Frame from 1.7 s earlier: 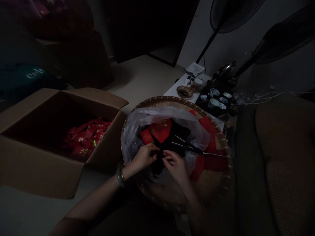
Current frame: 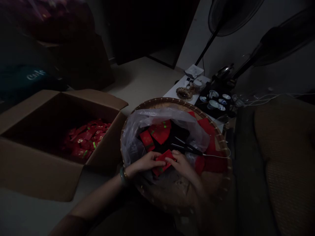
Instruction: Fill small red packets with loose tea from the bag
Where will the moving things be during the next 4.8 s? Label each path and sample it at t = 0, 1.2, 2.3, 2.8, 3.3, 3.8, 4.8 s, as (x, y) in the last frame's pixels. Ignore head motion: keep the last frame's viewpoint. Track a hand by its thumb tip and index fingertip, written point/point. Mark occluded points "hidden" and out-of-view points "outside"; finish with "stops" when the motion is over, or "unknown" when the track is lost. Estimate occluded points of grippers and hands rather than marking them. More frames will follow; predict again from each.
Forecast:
small red tea packet: (163, 162) (164, 161) (161, 159) (171, 158) (171, 160) (170, 161) (171, 163)
black corded heat sealer: (187, 148) (187, 148) (190, 149) (182, 150) stops
left hand: (167, 164)/(165, 164) (166, 171)/(166, 164) (166, 159)/(166, 158) (177, 160)/(176, 160) (179, 168)/(175, 163) stops
right hand: (166, 157)/(166, 162) (162, 151)/(164, 154) (187, 155)/(187, 144) (180, 157)/(178, 147) (177, 153)/(176, 147) (176, 152)/(175, 147) (177, 155)/(175, 150)

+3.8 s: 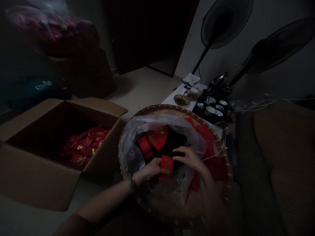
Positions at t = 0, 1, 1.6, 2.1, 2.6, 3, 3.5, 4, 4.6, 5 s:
black corded heat sealer: (176, 155) (176, 156) (176, 158) (175, 157) (175, 156) (175, 156) (175, 157) (176, 156) (183, 150) (183, 152)
left hand: (172, 175)/(170, 170) (173, 173)/(172, 168) (169, 158)/(169, 155) (168, 157)/(168, 154) (167, 155)/(167, 154) (167, 156)/(167, 154) (167, 156)/(167, 154) (169, 162)/(166, 158) (166, 160)/(164, 157) (166, 159)/(165, 159)
right hand: (173, 158)/(172, 152) (174, 161)/(172, 155) (173, 162)/(171, 155) (172, 160)/(170, 155) (171, 159)/(169, 155) (170, 159)/(168, 155) (170, 160)/(168, 156) (173, 158)/(171, 153) (179, 152)/(179, 146) (180, 155)/(178, 148)

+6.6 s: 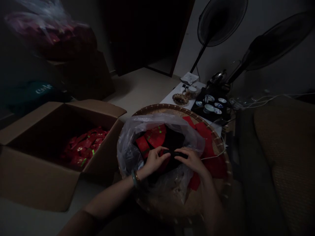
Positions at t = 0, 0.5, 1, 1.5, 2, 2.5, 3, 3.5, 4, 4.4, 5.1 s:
small red tea packet: (163, 161) (162, 162) (162, 163) (160, 160) (158, 161) (155, 165) (154, 164) (153, 168) (153, 169) (153, 169) (151, 175)
black corded heat sealer: (176, 154) (174, 156) (174, 156) (182, 148) (181, 156) stops
left hand: (170, 155)/(168, 150) (170, 157)/(169, 151) (168, 157)/(169, 151) (165, 157)/(163, 153) (161, 155)/(162, 155) (154, 153)/(158, 156) (155, 166)/(155, 158) (151, 166)/(155, 162) (151, 166)/(153, 167) (149, 174)/(152, 174) (153, 170)/(154, 173)
right hand: (175, 157)/(173, 152) (172, 158)/(170, 153) (171, 158)/(169, 155) (176, 152)/(176, 144) (167, 156)/(167, 152) (165, 157)/(161, 157) (158, 162)/(157, 161) (152, 168)/(156, 164) (155, 168)/(156, 170) (154, 176)/(152, 177) (158, 161)/(157, 163)

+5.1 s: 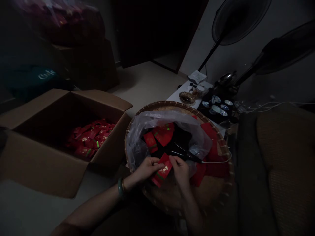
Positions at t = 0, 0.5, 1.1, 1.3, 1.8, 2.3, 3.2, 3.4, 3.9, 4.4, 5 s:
small red tea packet: (151, 142) (151, 142) (150, 141) (151, 142) (156, 145) (161, 159) (162, 161) (163, 163) (163, 160) (170, 157) (173, 160)
left hand: (166, 165)/(165, 168) (167, 173)/(166, 171) (147, 146)/(145, 137) (153, 150)/(151, 138) (154, 149)/(153, 139) (163, 162)/(164, 159) (163, 159)/(162, 159) (166, 164)/(166, 161) (169, 162)/(167, 160) (178, 162)/(175, 159) (182, 165)/(179, 162)
right hand: (170, 157)/(168, 160) (166, 159)/(167, 163) (165, 155)/(163, 153) (156, 150)/(156, 141) (160, 150)/(160, 150) (167, 160)/(166, 159) (163, 163)/(164, 164) (166, 159)/(166, 161) (182, 156)/(182, 145) (188, 157)/(185, 146) (183, 155)/(179, 149)

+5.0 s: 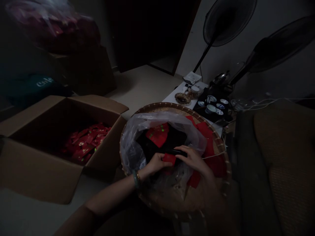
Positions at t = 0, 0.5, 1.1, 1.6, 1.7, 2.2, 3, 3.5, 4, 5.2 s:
small red tea packet: (168, 161) (167, 162) (168, 163) (168, 164) (168, 164) (167, 164) (165, 159) (163, 162) (162, 163) (167, 160)
left hand: (174, 165)/(172, 163) (174, 166)/(172, 163) (172, 164)/(172, 162) (171, 163)/(172, 161) (171, 161)/(172, 160) (169, 156)/(170, 160) (165, 155)/(167, 153) (164, 155)/(164, 157) (169, 169)/(167, 154) (173, 162)/(172, 159)
right hand: (176, 155)/(173, 150) (175, 154)/(172, 149) (175, 154)/(172, 149) (175, 155)/(173, 149) (175, 155)/(172, 149) (175, 155)/(172, 149) (176, 148)/(176, 142) (169, 156)/(168, 160) (170, 153)/(168, 152) (177, 156)/(176, 150)

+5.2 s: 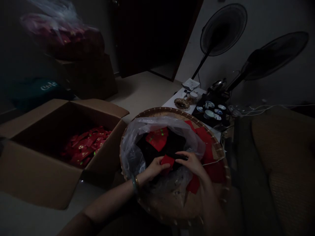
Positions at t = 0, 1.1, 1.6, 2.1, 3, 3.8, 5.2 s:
black corded heat sealer: (179, 157) (175, 156) (173, 156) (173, 157) (178, 159) (176, 164) (176, 164)
small red tea packet: hidden hidden hidden hidden hidden (154, 144) (147, 167)
left hand: (173, 165)/(172, 163) (170, 161)/(167, 153) (161, 158)/(160, 154) (158, 156)/(159, 151) (91, 135)/(81, 128) (151, 150)/(154, 147) (145, 164)/(146, 164)
right hand: (176, 160)/(175, 154) (174, 162)/(173, 153) (172, 161)/(172, 152) (175, 164)/(173, 153) (161, 156)/(163, 146) (162, 148)/(159, 146) (154, 165)/(152, 157)

